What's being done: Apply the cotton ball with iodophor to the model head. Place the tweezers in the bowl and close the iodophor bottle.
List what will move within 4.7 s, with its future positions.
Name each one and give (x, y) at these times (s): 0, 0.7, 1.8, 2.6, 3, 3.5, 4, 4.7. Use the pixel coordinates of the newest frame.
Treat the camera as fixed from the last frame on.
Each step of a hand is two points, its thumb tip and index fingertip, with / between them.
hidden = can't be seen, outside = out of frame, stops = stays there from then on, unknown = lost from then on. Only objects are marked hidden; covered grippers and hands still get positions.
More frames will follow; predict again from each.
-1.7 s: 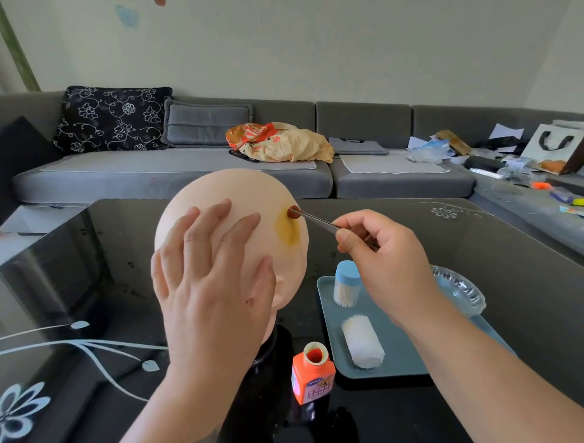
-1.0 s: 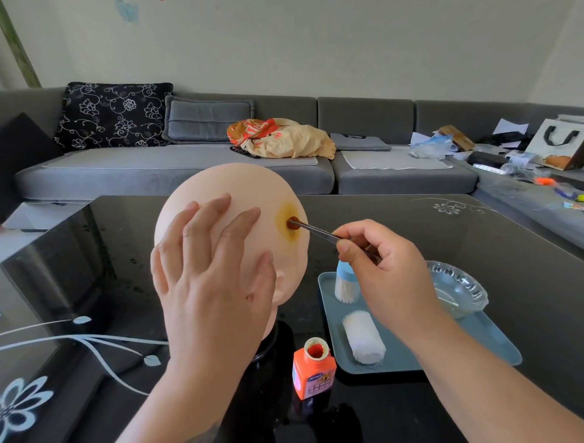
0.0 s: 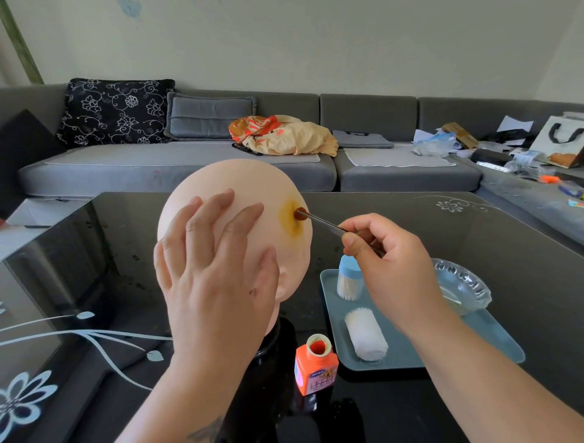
brown iodophor-soaked cotton ball: (300, 214) (297, 200) (294, 229) (343, 252) (381, 266) (433, 257) (461, 275) hidden
metal tweezers: (335, 227) (332, 215) (327, 250) (373, 273) (410, 289) (460, 281) (486, 299) (483, 301)
orange iodophor bottle: (316, 366) (316, 366) (316, 366) (316, 366) (317, 366) (325, 360) (361, 343) (365, 334)
left hand: (267, 249)/(252, 209) (266, 250)/(251, 210) (265, 249)/(252, 208) (346, 329)/(321, 272) (333, 388)/(309, 325) (329, 379)/(321, 349) (367, 366)/(355, 332) (369, 360)/(359, 325)
right hand: (344, 233)/(336, 230) (341, 219)/(332, 216) (336, 253)/(328, 252) (384, 278)/(373, 276) (416, 291)/(410, 289) (466, 284)/(460, 280) (496, 301)/(487, 296) (495, 309)/(485, 305)

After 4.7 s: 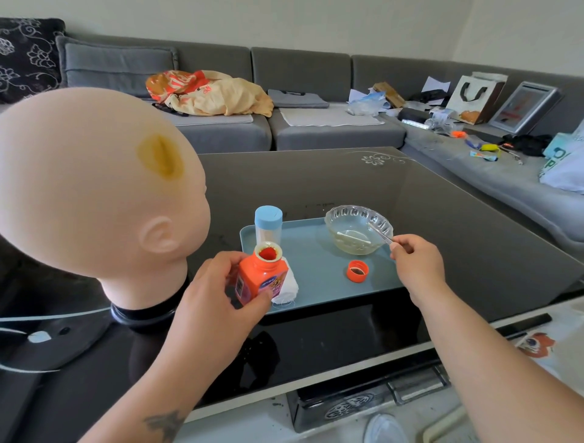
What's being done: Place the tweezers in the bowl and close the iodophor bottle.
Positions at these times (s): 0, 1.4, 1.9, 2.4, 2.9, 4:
metal tweezers: (385, 237) (336, 257) (340, 266) (340, 266) hidden hidden
orange iodophor bottle: (262, 275) (256, 275) (256, 277) (257, 278) (257, 282) (258, 290)
orange bottle cap: (357, 270) hidden (359, 270) (359, 262) (301, 266) (289, 276)
left hand: (269, 299)/(257, 267) (265, 296)/(251, 266) (266, 299)/(251, 268) (267, 298)/(252, 267) (266, 303)/(259, 270) (259, 307)/(262, 267)
right hand: (395, 243)/(387, 241) (347, 261)/(341, 265) (351, 267)/(362, 252) (350, 263)/(358, 259) (294, 278)/(293, 257) (284, 290)/(280, 260)

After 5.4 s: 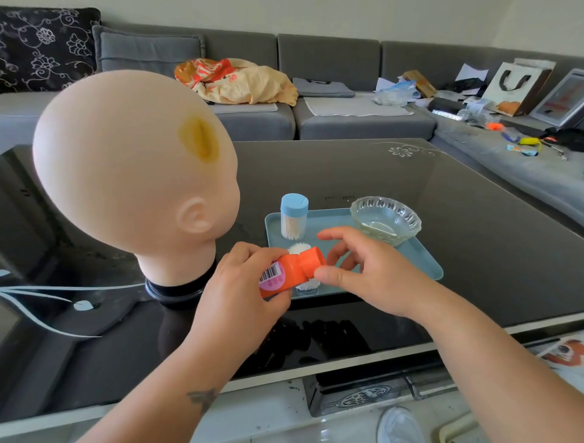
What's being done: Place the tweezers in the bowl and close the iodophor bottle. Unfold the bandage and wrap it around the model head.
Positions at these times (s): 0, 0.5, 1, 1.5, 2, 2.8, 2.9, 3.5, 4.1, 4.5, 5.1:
orange iodophor bottle: (284, 273) (286, 274) (285, 274) (285, 271) (294, 268) (328, 217) stops
orange bottle cap: (312, 261) (312, 263) (312, 263) (312, 259) (314, 247) (334, 196) (332, 198) stops
white gauze bandage roll: (305, 283) (305, 283) (305, 283) (305, 283) (305, 283) (305, 283) (305, 283) (305, 283) (299, 259) (299, 260) (293, 243)
left hand: (288, 287)/(291, 249) (288, 288)/(291, 250) (289, 289)/(290, 251) (290, 289)/(290, 249) (307, 288)/(298, 253) (293, 281)/(285, 249) (292, 278)/(284, 246) (300, 278)/(292, 246) (295, 281)/(288, 252) (290, 279)/(282, 254) (265, 257)/(272, 252)
right hand: (316, 269)/(312, 243) (324, 252)/(329, 269) (323, 252)/(320, 262) (312, 271)/(306, 243) (312, 257)/(305, 237) (333, 202)/(329, 189) (330, 204)/(328, 191) (329, 208)/(334, 184) (286, 264)/(314, 226) (288, 273)/(308, 235) (292, 248)/(295, 226)

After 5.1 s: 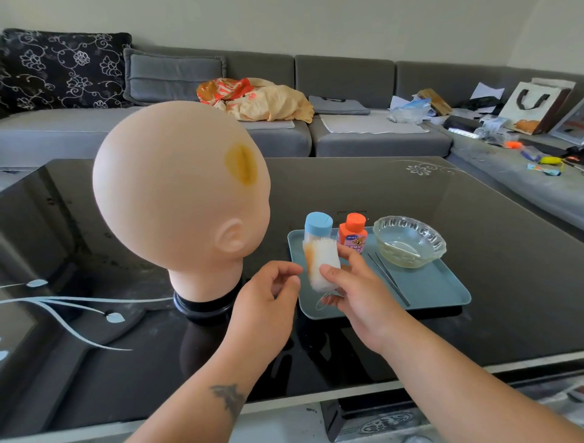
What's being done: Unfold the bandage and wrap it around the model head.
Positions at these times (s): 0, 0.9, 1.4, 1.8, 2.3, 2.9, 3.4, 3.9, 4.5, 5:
white gauze bandage roll: (322, 264) (284, 267) (292, 271) (284, 284) (254, 200) (183, 106) (206, 151) (196, 169) (181, 175) (140, 175)
left hand: (294, 277)/(302, 273) (307, 269)/(291, 260) (307, 274)/(295, 265) (313, 282)/(297, 275) (296, 210)/(266, 146) (245, 130)/(207, 91) (259, 169)/(221, 134) (240, 191)/(215, 142) (236, 196)/(196, 155) (188, 193)/(143, 158)
right hand: (320, 268)/(322, 246) (296, 295)/(297, 254) (309, 275)/(305, 259) (301, 279)/(290, 276) (279, 217)/(259, 211) (259, 147)/(245, 148) (262, 155)/(255, 155) (265, 160)/(265, 156) (261, 163)/(258, 157) (260, 164)/(253, 158)

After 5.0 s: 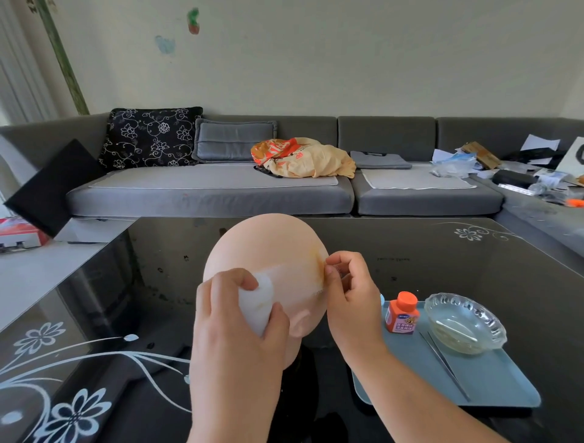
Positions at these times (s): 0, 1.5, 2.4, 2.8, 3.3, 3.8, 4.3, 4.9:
white gauze bandage roll: (256, 301) (187, 294) (187, 268) (201, 252) (214, 238) (202, 259) (205, 262) (293, 213)
left hand: (281, 305)/(260, 290) (205, 307)/(180, 280) (166, 265)/(185, 254) (192, 231)/(204, 236) (226, 210)/(226, 236) (250, 234)/(248, 245) (262, 231)/(268, 232) (283, 227)/(290, 226)
right hand: (328, 265)/(323, 262) (305, 277)/(319, 261) stops

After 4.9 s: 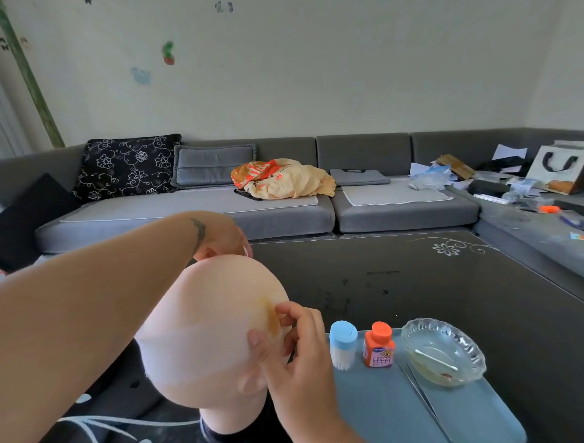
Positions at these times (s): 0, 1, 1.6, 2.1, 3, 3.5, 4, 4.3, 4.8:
white gauze bandage roll: (246, 252) (284, 270) (301, 280) (304, 288) (303, 310) (299, 317) (296, 322) (294, 316) (307, 328)
left hand: (242, 265)/(251, 262) (291, 256)/(293, 258) (297, 284)/(319, 277) (302, 292)/(316, 279) (309, 322)/(318, 310) (292, 318)/(322, 300) (292, 320)/(320, 301) (289, 323)/(316, 289) (269, 335)/(299, 300)
right hand: (249, 336)/(270, 309) (251, 335)/(272, 306) (251, 333)/(273, 307) (252, 336)/(272, 307) (260, 364)/(273, 331) (266, 382)/(276, 362) (283, 339)/(316, 294) (282, 331)/(305, 274) (276, 343)/(294, 310)

